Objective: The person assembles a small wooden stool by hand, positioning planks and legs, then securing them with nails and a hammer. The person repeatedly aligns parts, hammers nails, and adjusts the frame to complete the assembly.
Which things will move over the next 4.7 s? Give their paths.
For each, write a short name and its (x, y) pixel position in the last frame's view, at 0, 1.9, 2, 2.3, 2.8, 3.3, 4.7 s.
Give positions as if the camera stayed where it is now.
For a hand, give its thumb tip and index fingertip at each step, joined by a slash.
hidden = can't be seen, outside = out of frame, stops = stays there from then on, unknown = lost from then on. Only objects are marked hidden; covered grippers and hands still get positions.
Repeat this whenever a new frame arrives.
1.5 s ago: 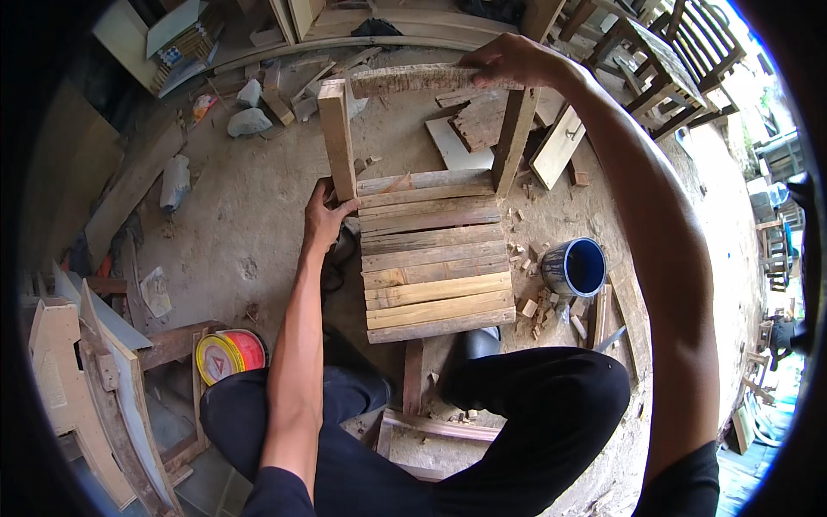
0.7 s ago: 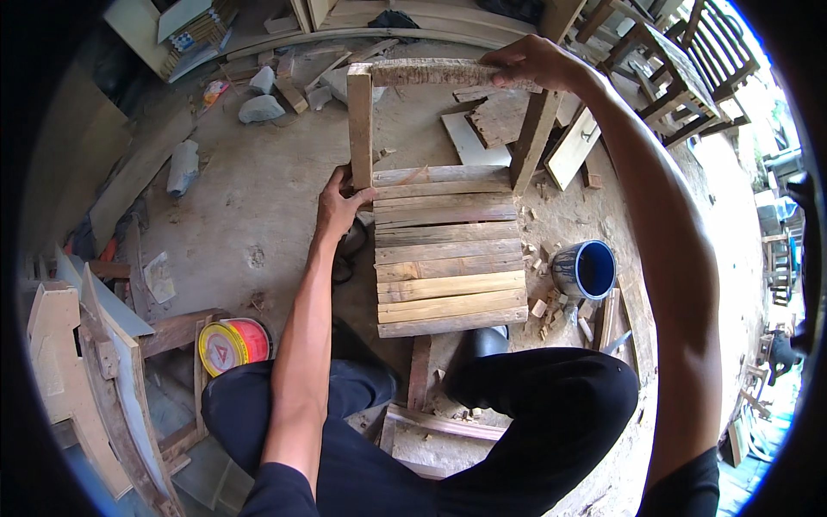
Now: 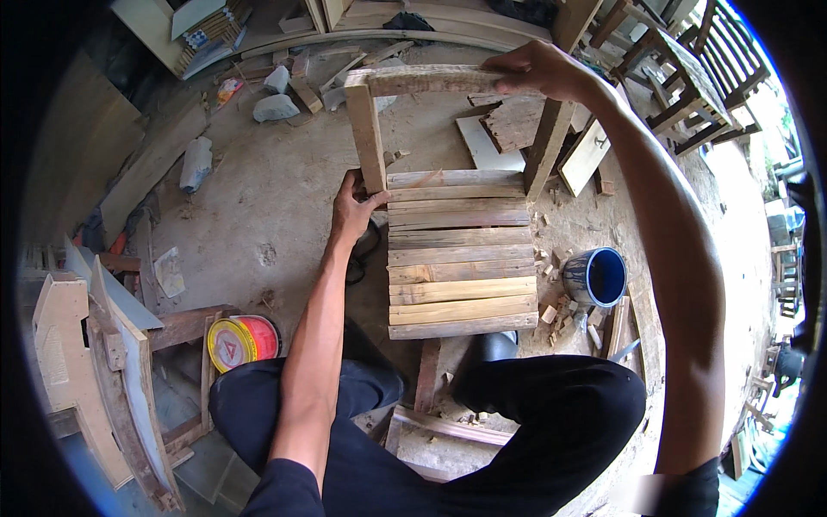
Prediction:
thick wooden post with nail holes: (366, 133) (437, 203) (446, 202) (387, 129) (330, 129) (343, 157) (371, 145)
long flat wooden plank: hidden (631, 333) (630, 332) (660, 327) (583, 75) (480, 73) (475, 69)
left hand: (388, 194)/(372, 172) (448, 306)/(420, 248) (457, 309)/(426, 242) (406, 276)/(403, 203) (355, 201)/(328, 141) (362, 208)/(339, 163) (386, 207)/(379, 166)
right hand: (495, 90)/(483, 62) (620, 346)/(647, 325) (620, 348)/(646, 326) (650, 341)/(679, 318) (613, 137)/(600, 68) (487, 99)/(463, 57) (487, 94)/(466, 56)

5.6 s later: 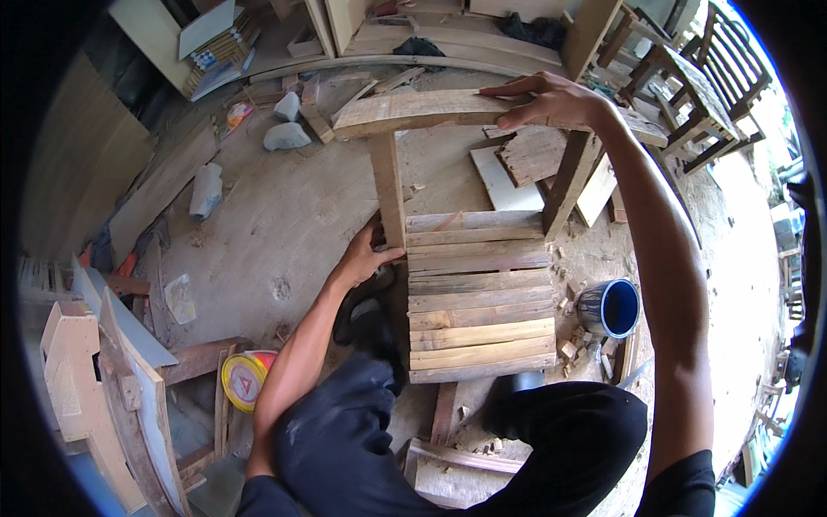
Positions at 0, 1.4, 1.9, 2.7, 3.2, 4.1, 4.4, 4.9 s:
thick wooden post with nail holes: (389, 187) (385, 180) (383, 180) (386, 174) (383, 173) (401, 172) (408, 167) (419, 167)
long flat wooden plank: (498, 109) (500, 107) (500, 107) (580, 41) (610, 226) (543, 194) stops
left hand: (402, 255)/(390, 209) (404, 248)/(391, 203) (401, 251)/(387, 200) (400, 252)/(387, 201) (401, 250)/(390, 202) (410, 250)/(396, 199) (417, 250)/(399, 199) (401, 204)/(419, 205)
right hand: (500, 134)/(486, 95) (492, 125)/(483, 88) (501, 92)/(501, 86) (586, 69)/(592, 56) (609, 198)/(621, 207) (504, 259)/(530, 267) (380, 194)/(430, 159) (393, 194)/(408, 169)

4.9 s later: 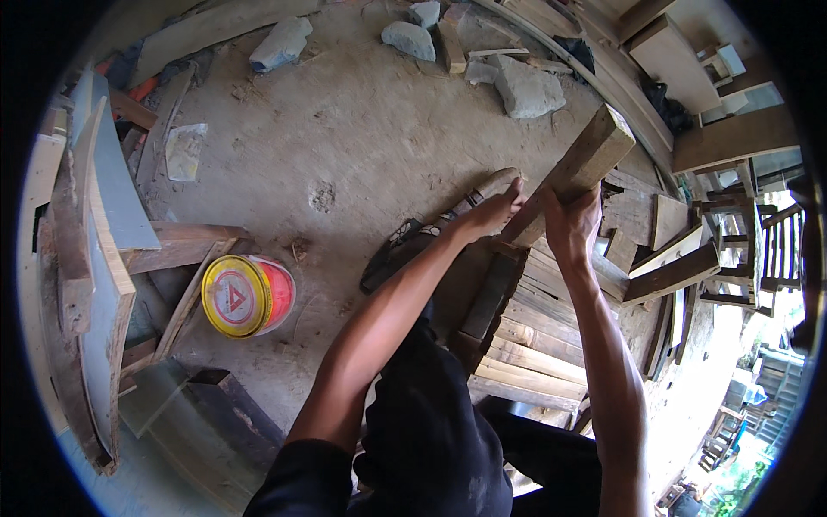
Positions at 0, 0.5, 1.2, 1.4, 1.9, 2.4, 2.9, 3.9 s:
small slatted wooden stool: (536, 330) (536, 330) (549, 322) (555, 324) (582, 337) (496, 300) (446, 336) (461, 345)
thick wooden post with nail holes: (571, 174) (573, 174) (536, 171) (548, 176) (646, 204) (632, 249) (578, 256) (596, 279)
left hand: (523, 192)/(527, 198) (526, 190)/(543, 200) (516, 202)/(520, 211) (522, 202)/(525, 214) (608, 189)/(578, 191) (625, 204)/(573, 188) (553, 222)/(497, 216) (568, 242)/(535, 257)
right hand: (550, 188)/(572, 174) (547, 189)/(573, 173) (589, 363)/(565, 364) (584, 355)/(567, 363) (585, 351)/(559, 358) (486, 299)/(450, 291) (456, 330)/(422, 331) (470, 345)/(441, 337)

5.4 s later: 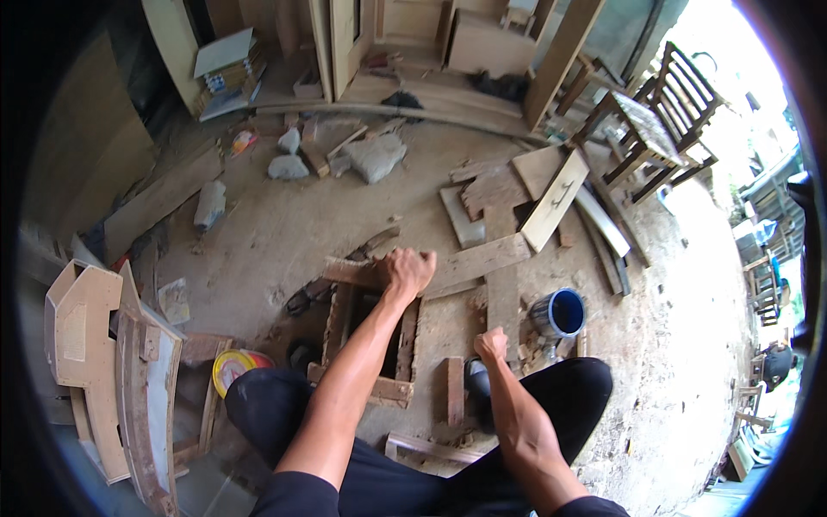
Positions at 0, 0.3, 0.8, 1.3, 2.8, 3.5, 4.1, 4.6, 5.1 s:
thick wooden post with nail holes: (472, 262) (471, 267) (464, 277) (470, 274) (469, 273) (471, 274) (472, 275) (471, 277) (446, 284)
left hand: (424, 253)/(413, 260) (427, 257)/(410, 267) (419, 267)/(407, 279) stops
right hand: (482, 335)/(491, 333) (523, 243)/(516, 240) (529, 268)/(526, 278) (499, 331)/(524, 297) (520, 249)/(516, 243) (522, 252)/(519, 246) (522, 254)/(519, 247) (532, 238)/(534, 222) (467, 244)/(465, 228)

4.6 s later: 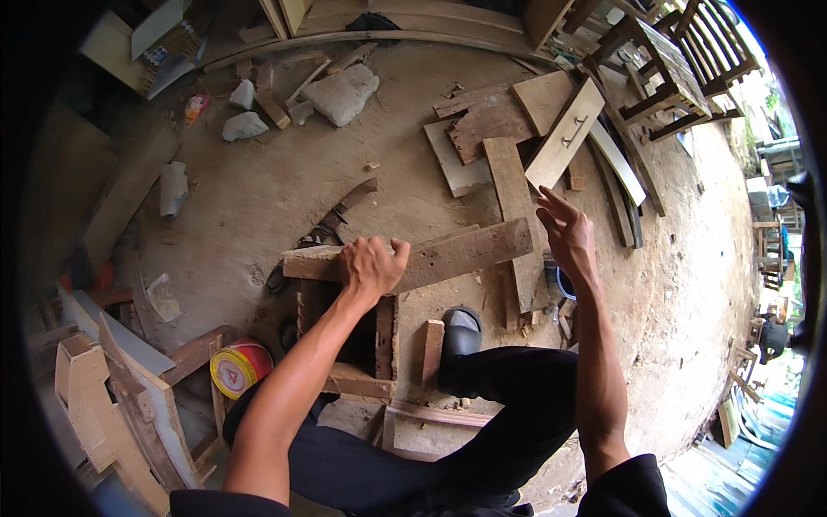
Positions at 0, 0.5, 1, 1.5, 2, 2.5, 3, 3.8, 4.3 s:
thick wooden post with nail holes: (460, 253) (430, 263) (458, 254) (459, 252) (461, 253) (461, 255) (461, 254) (462, 256) (467, 260)
right hand: (537, 210)/(540, 186) (451, 227)/(448, 206) (517, 208)/(511, 196) (520, 222)/(513, 216) (522, 222)/(514, 217) (523, 222)/(514, 219) (522, 223)/(514, 220) (526, 219)/(521, 206) (528, 232)/(523, 221)

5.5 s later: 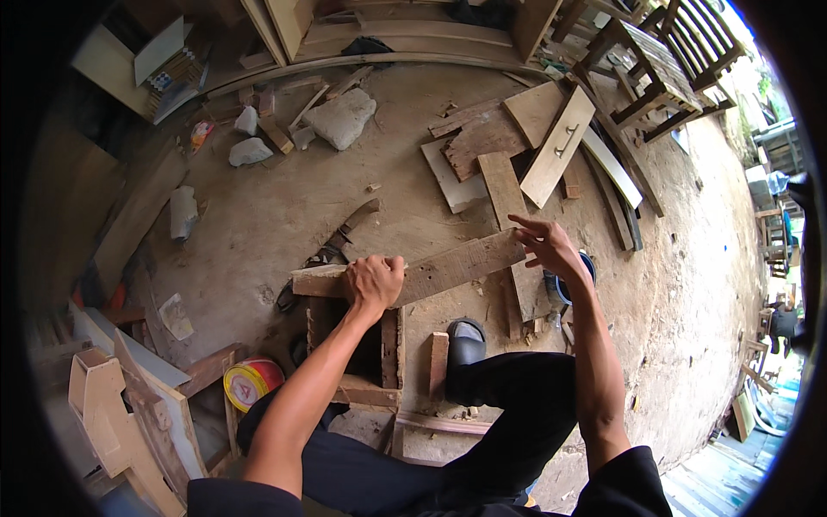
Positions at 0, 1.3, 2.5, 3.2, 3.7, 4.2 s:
thick wooden post with nail holes: (459, 265) (461, 266) (460, 269) (456, 268) (450, 261) (443, 255)
left hand: (392, 257)/(384, 273) (396, 259)/(387, 272) (395, 259)/(385, 273) (392, 257)/(382, 272) (388, 250)/(378, 264) (379, 245)/(367, 255)
right hand: (517, 233)/(510, 216) (516, 239)/(509, 229) (516, 240)/(510, 228) (546, 209)/(542, 214) (582, 213)/(576, 206) (583, 281)/(580, 277)

